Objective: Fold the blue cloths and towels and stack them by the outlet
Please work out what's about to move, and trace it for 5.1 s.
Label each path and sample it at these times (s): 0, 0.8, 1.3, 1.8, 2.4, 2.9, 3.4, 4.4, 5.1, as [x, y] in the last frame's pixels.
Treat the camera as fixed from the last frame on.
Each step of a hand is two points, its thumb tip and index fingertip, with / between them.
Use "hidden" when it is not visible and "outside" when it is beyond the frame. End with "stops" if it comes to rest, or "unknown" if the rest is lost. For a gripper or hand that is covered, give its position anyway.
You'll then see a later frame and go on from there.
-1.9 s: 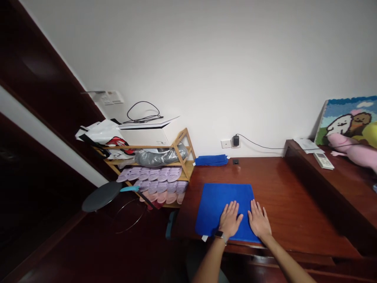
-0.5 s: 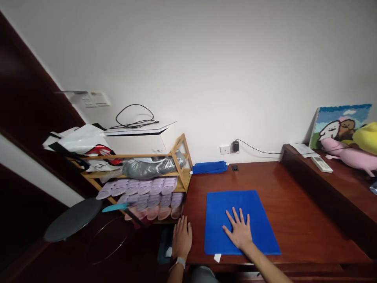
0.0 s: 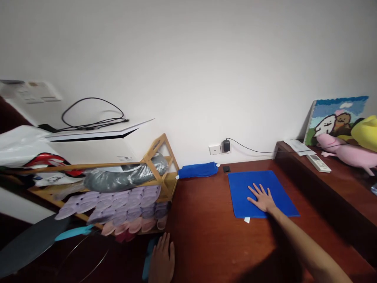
blue cloth: [259, 193] [267, 178] stops
blue cloth: [198, 169] [198, 169] [197, 167] [196, 165] [235, 240] outside outside outside [251, 252]
left hand: [170, 246]/[171, 234] [170, 249]/[169, 236] [172, 251]/[172, 236] [171, 248]/[171, 235] [230, 230]/[216, 211] outside/[246, 242] [207, 242]/[209, 228] outside/[86, 275] [185, 236]/[184, 225]
right hand: [248, 197]/[249, 186] [253, 180]/[252, 174] unknown

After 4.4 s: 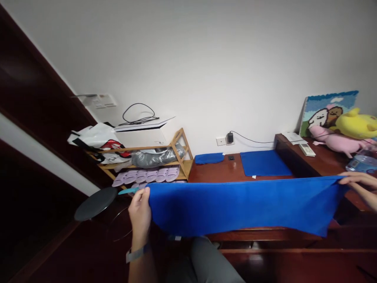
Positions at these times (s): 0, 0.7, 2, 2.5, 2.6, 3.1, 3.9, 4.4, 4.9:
blue cloth: [242, 206] [241, 202] [230, 196] stops
left hand: [149, 188]/[152, 190] [197, 198]/[197, 192] [198, 191]/[198, 184] [199, 192]/[199, 184] [199, 191]/[198, 184] [199, 189]/[198, 183] stops

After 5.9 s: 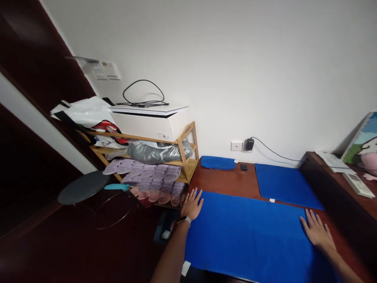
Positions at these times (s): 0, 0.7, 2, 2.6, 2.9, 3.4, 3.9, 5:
right hand: [302, 219]/[307, 210] [301, 217]/[305, 210] [301, 217]/[304, 208] [301, 217]/[305, 205] [253, 208]/[252, 196] [230, 206]/[231, 196] [305, 220]/[310, 211] [303, 217]/[307, 208]

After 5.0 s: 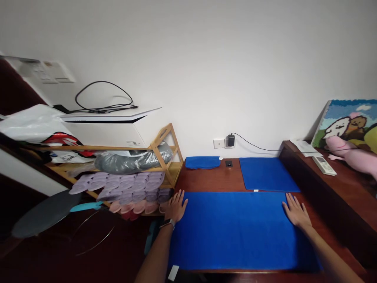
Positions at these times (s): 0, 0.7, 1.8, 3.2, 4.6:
left hand: [185, 201]/[183, 192] [182, 207]/[182, 197] [183, 210]/[182, 199] [190, 202]/[188, 193] [199, 231]/[201, 216]
right hand: [284, 204]/[286, 195] [284, 204]/[286, 196] [193, 207]/[195, 196] [210, 207]/[210, 196] [203, 231]/[203, 216]

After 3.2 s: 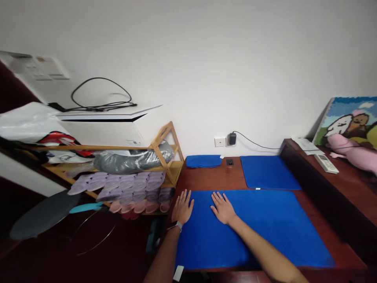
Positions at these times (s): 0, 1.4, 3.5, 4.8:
left hand: [193, 199]/[191, 190] [203, 228]/[204, 214] [189, 248]/[190, 231] [199, 202]/[199, 193]
right hand: [213, 204]/[213, 193] [208, 229]/[206, 213] unknown

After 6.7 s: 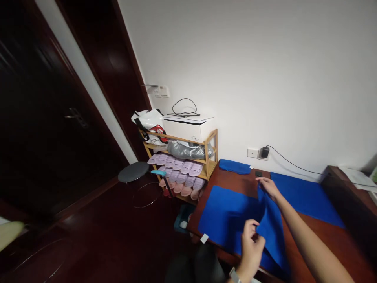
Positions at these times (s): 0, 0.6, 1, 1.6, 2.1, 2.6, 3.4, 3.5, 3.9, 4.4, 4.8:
blue cloth: [250, 222] [230, 223] [225, 218] [233, 206] [273, 231] [279, 247] [258, 228] [253, 224] [243, 224] [247, 223] [244, 226]
left hand: [264, 237]/[260, 226] [199, 229]/[201, 228] [197, 225]/[197, 223] [206, 199]/[203, 196] [218, 191]/[214, 186] [225, 196]/[219, 190] [226, 181]/[224, 180] [227, 179]/[226, 179] [238, 199]/[241, 194] [237, 200]/[235, 192] [228, 206]/[226, 203]
right hand: [257, 178]/[255, 180] [214, 189]/[212, 187] [213, 190]/[213, 188] [242, 188]/[240, 188] [319, 204]/[308, 201] [363, 235]/[347, 231] [302, 204]/[299, 206] [283, 193]/[282, 195] [255, 202]/[257, 195] [251, 196]/[252, 188] [249, 211]/[254, 203]

